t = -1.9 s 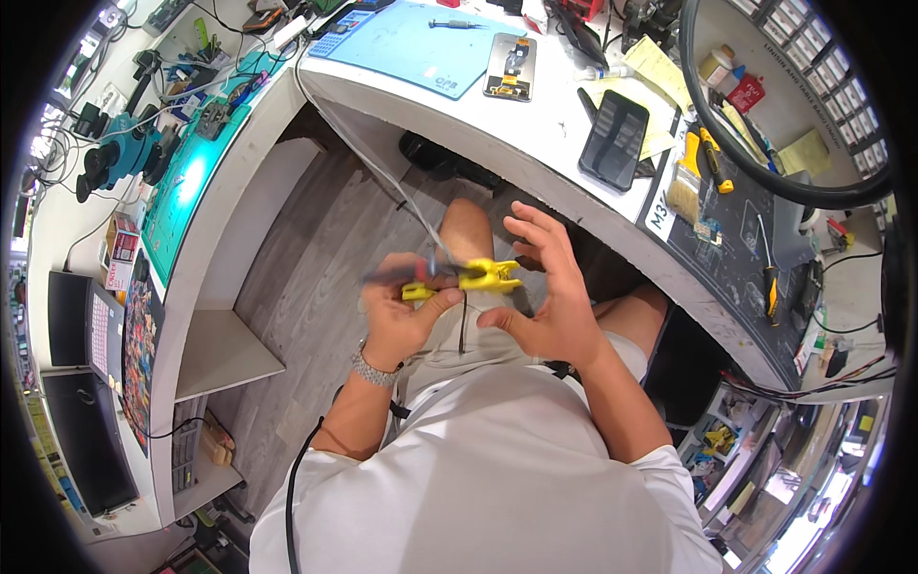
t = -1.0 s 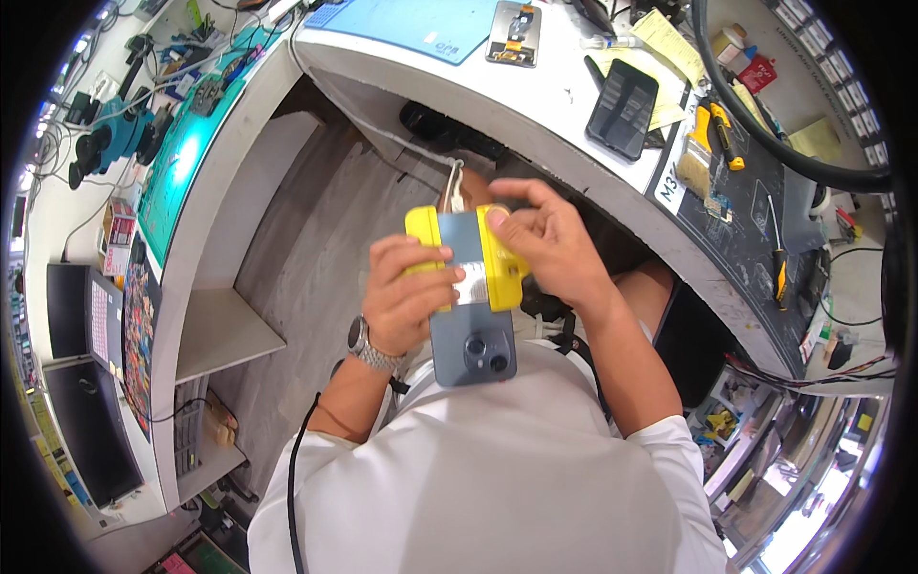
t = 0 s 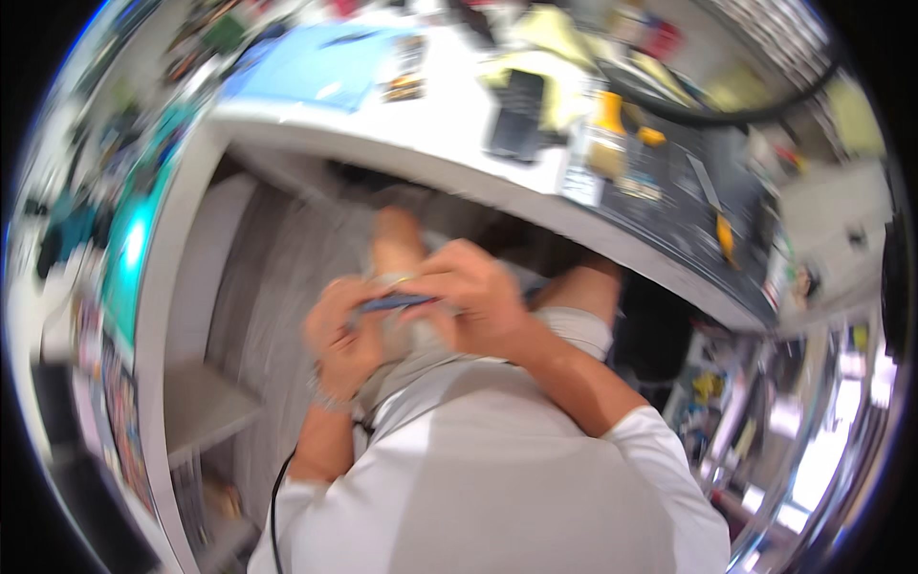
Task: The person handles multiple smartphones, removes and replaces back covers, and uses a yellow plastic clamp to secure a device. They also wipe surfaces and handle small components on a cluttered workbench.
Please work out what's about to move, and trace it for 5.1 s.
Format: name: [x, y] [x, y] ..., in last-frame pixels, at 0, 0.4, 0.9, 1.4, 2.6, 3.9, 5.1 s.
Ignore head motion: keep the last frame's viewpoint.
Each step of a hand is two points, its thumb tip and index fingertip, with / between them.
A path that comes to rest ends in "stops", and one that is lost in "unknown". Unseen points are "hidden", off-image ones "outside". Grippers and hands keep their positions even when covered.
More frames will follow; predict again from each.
blue smartphone with yellow side clamps: [390, 303] [360, 260] [330, 238] [324, 244] [318, 256] [315, 267] [309, 272]
yellow plastic clamp: hidden hidden hidden [706, 386] [688, 289] [605, 82] [593, 79]
white charging cable: [311, 188] [336, 176] [361, 186] [382, 195] [317, 188] [258, 189] [268, 193]
left hand: [375, 301]/[376, 290] [339, 248]/[325, 252] [296, 215]/[294, 218] [285, 223]/[291, 233] [267, 248]/[280, 246] [286, 262]/[293, 265] [277, 271]/[285, 266]
right hand: [415, 309]/[415, 282] [669, 322]/[672, 320] [693, 393]/[693, 398] [703, 379]/[703, 385] [705, 244]/[705, 235] [590, 64]/[600, 43] [572, 69]/[573, 28]

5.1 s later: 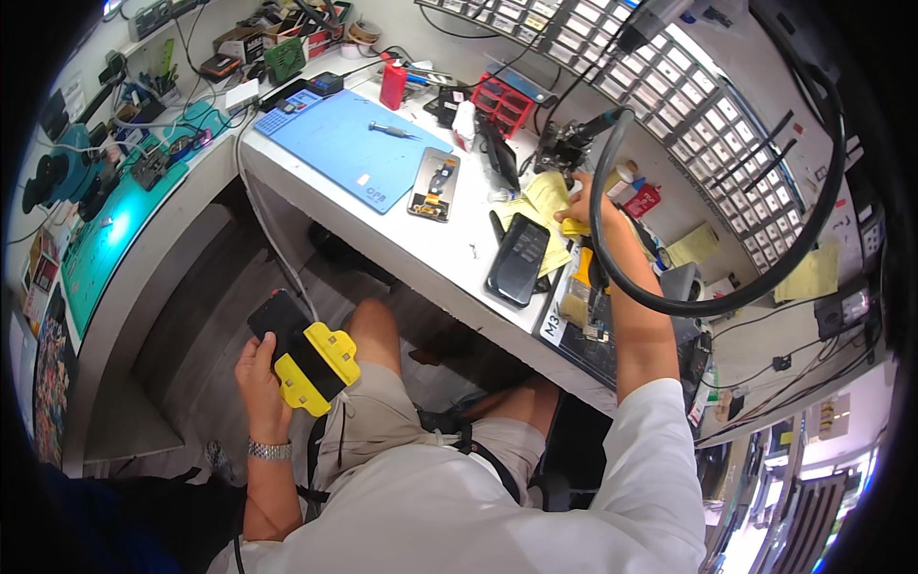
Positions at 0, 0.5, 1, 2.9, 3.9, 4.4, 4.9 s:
blue smartphone with yellow side clamps: [298, 346] [316, 343] [309, 342] [335, 356] [208, 305] [102, 267] [87, 252]
yellow plastic clamp: [574, 227] [581, 224] [616, 278] [336, 349] [142, 290] [74, 270] hidden
yellow paper slip: [549, 194] [555, 191] [589, 235] [349, 374] [206, 298] [102, 258] [93, 244]
white charging cable: [280, 255] [275, 246] [269, 243] [286, 292] [305, 306] [229, 295] [218, 281]
left hand: [268, 334]/[276, 332] [278, 331]/[287, 330] [272, 331]/[276, 322] [343, 369]/[328, 359] [169, 304]/[179, 297] [86, 271]/[87, 270] [88, 208]/[104, 207]
right hand: [560, 215]/[571, 176] [566, 207]/[571, 183] [607, 249]/[609, 243] [382, 340]/[366, 321] [385, 344]/[384, 283] [420, 382]/[417, 347] [446, 389]/[450, 358]

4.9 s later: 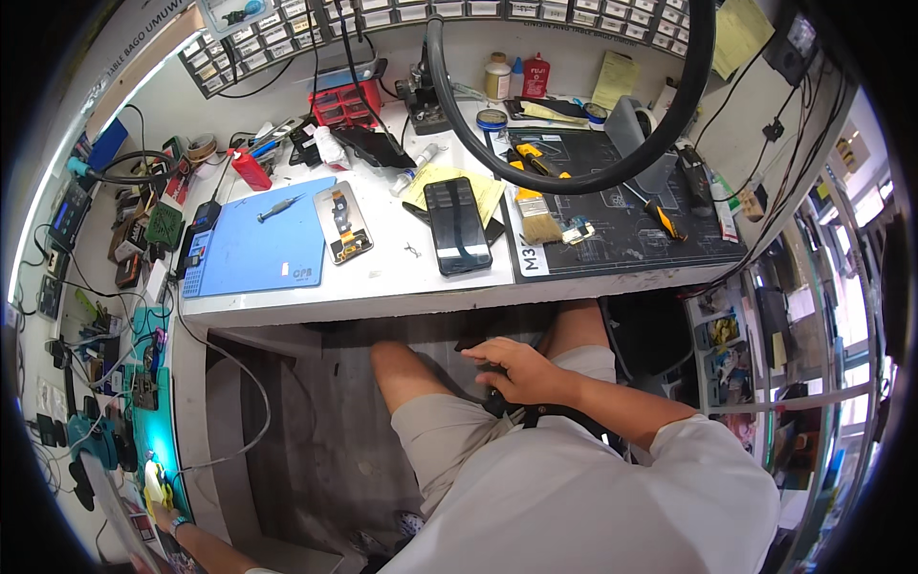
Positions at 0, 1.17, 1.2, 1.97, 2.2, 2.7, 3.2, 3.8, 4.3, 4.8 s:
black phone case: [376, 146] [376, 146] [376, 146] [376, 146] [365, 139] [385, 133] [375, 110] [262, 443] [167, 518] [160, 506]
small phone component: [577, 231] [558, 196] [555, 198] hidden hidden hidden hidden hidden hidden hidden
left hand: [128, 462]/[138, 450] [333, 357]/[308, 354] [356, 361]/[328, 356] [420, 358]/[377, 339] [419, 355]/[378, 339] [421, 353]/[381, 339] [399, 335]/[380, 337] [263, 465]/[262, 459] [178, 519]/[178, 515] [176, 502]/[186, 517]
right hand: [481, 379]/[464, 352] [541, 197]/[551, 173] [537, 200]/[545, 177] [346, 268]/[345, 241] [357, 198]/[355, 170] [400, 118]/[408, 110] [410, 122]/[409, 114] [370, 348]/[361, 330] [434, 383]/[430, 377] [460, 340]/[457, 332]

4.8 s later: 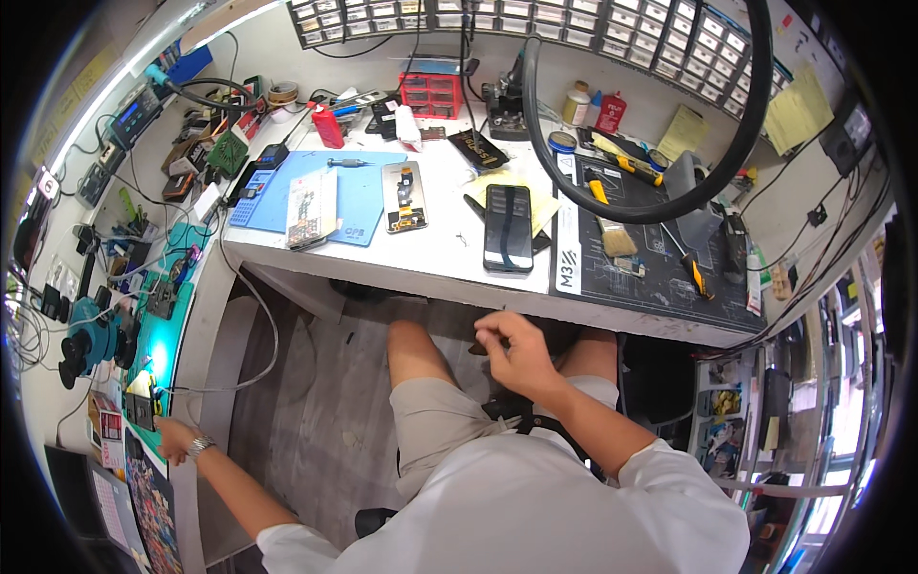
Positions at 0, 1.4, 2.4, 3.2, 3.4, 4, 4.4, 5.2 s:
black screen protector card with yellow lettering: [478, 149] [478, 149] [478, 149] [473, 150] [479, 154] [372, 260] [376, 256] [370, 245]
left hand: [156, 411]/[160, 429] [439, 359]/[419, 330] [442, 356]/[424, 327] [431, 344]/[409, 321] [428, 341]/[401, 322] [293, 261]/[326, 241] [295, 260]/[325, 246] [291, 268]/[305, 289]
right hand: [483, 333]/[482, 325] [414, 260]/[409, 255] [657, 375]/[658, 363] [513, 174]/[492, 153] [506, 164]/[497, 152] [391, 297]/[369, 281] [361, 290]/[346, 264] [373, 277]/[373, 250]

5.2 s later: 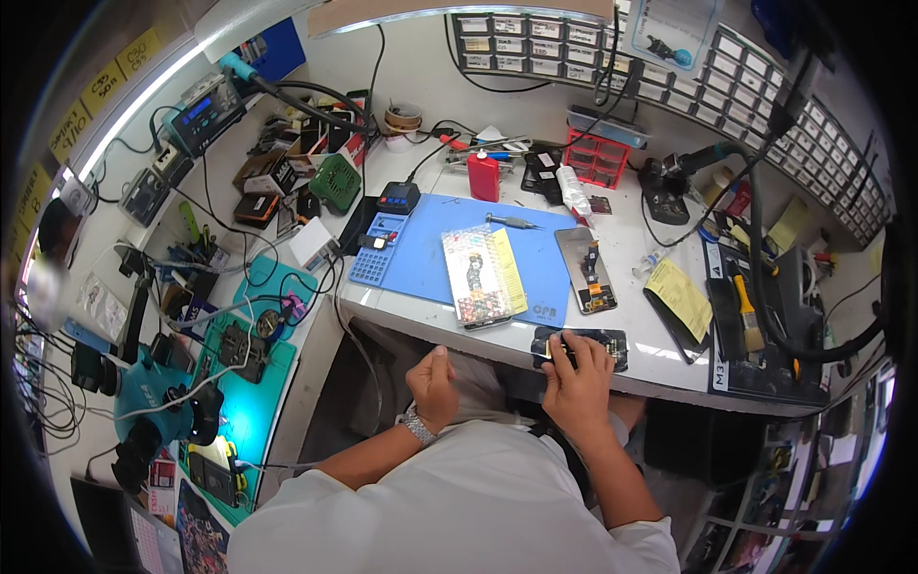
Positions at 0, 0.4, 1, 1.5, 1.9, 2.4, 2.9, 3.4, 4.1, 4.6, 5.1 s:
black screen protector card with yellow lettering: [579, 349] [592, 350] [606, 335] [584, 329] [574, 314] [561, 308] stops
red bottle: [483, 177] [482, 171] [408, 122] [395, 136] [400, 143] stops
phone bundled with bubble wrap and yellow slip: [483, 274] [483, 274] [483, 274] [483, 274] [483, 274] [478, 260] [480, 271] [473, 267] [437, 225] [440, 203] [448, 191]
phone screen assembly with flex cable: [585, 270] [585, 270] [585, 270] [585, 270] [585, 270] [579, 259] [543, 270] [477, 276] [422, 227] [426, 200] [456, 192]
left hand: [439, 345]/[452, 367] [497, 178]/[468, 151] [416, 130]/[396, 130] [408, 145]/[369, 143] [474, 224]/[428, 200] [497, 304]/[454, 234] [484, 273]/[454, 275] [480, 273]/[454, 271] [425, 224]/[410, 209] [426, 194]/[409, 173] [458, 193]/[444, 163]
right hand: [549, 368]/[555, 340] [552, 364]/[571, 339] [561, 367]/[577, 340] [540, 380]/[560, 338] [548, 347]/[561, 317] [575, 289]/[611, 252] [551, 284]/[565, 264] [491, 289]/[509, 263] [477, 267]/[488, 242] [665, 332]/[681, 324] [673, 354]/[706, 322]

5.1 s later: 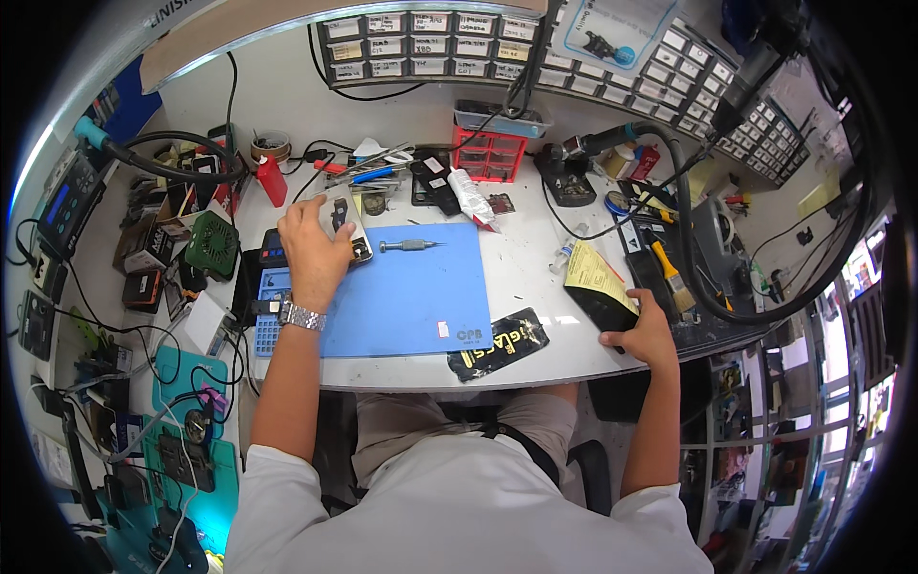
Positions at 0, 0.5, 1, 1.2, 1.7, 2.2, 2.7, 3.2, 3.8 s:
phone screen assembly with flex cable: [343, 227] [344, 229] [344, 229] [344, 229] [344, 229] [343, 221] [397, 234] [507, 272] [516, 268]
black phone with yellow slip attached: [601, 291] [550, 312] [495, 302] [525, 317] [574, 325] [630, 298] [620, 300] stops
left hand: [345, 227]/[323, 197] [530, 342]/[531, 322] [482, 328]/[482, 317] [500, 358]/[505, 336] [516, 339]/[515, 341] [370, 242]/[320, 231] [423, 267]/[376, 233] [455, 263]/[427, 228] [349, 233]/[319, 222]
right hand: [608, 338]/[633, 297] [552, 345]/[564, 315] [549, 347]/[569, 295] [555, 342]/[586, 302] [593, 342]/[592, 328] [643, 309]/[647, 302] [566, 324]/[569, 305] [504, 276]/[501, 261] [418, 260]/[413, 242]

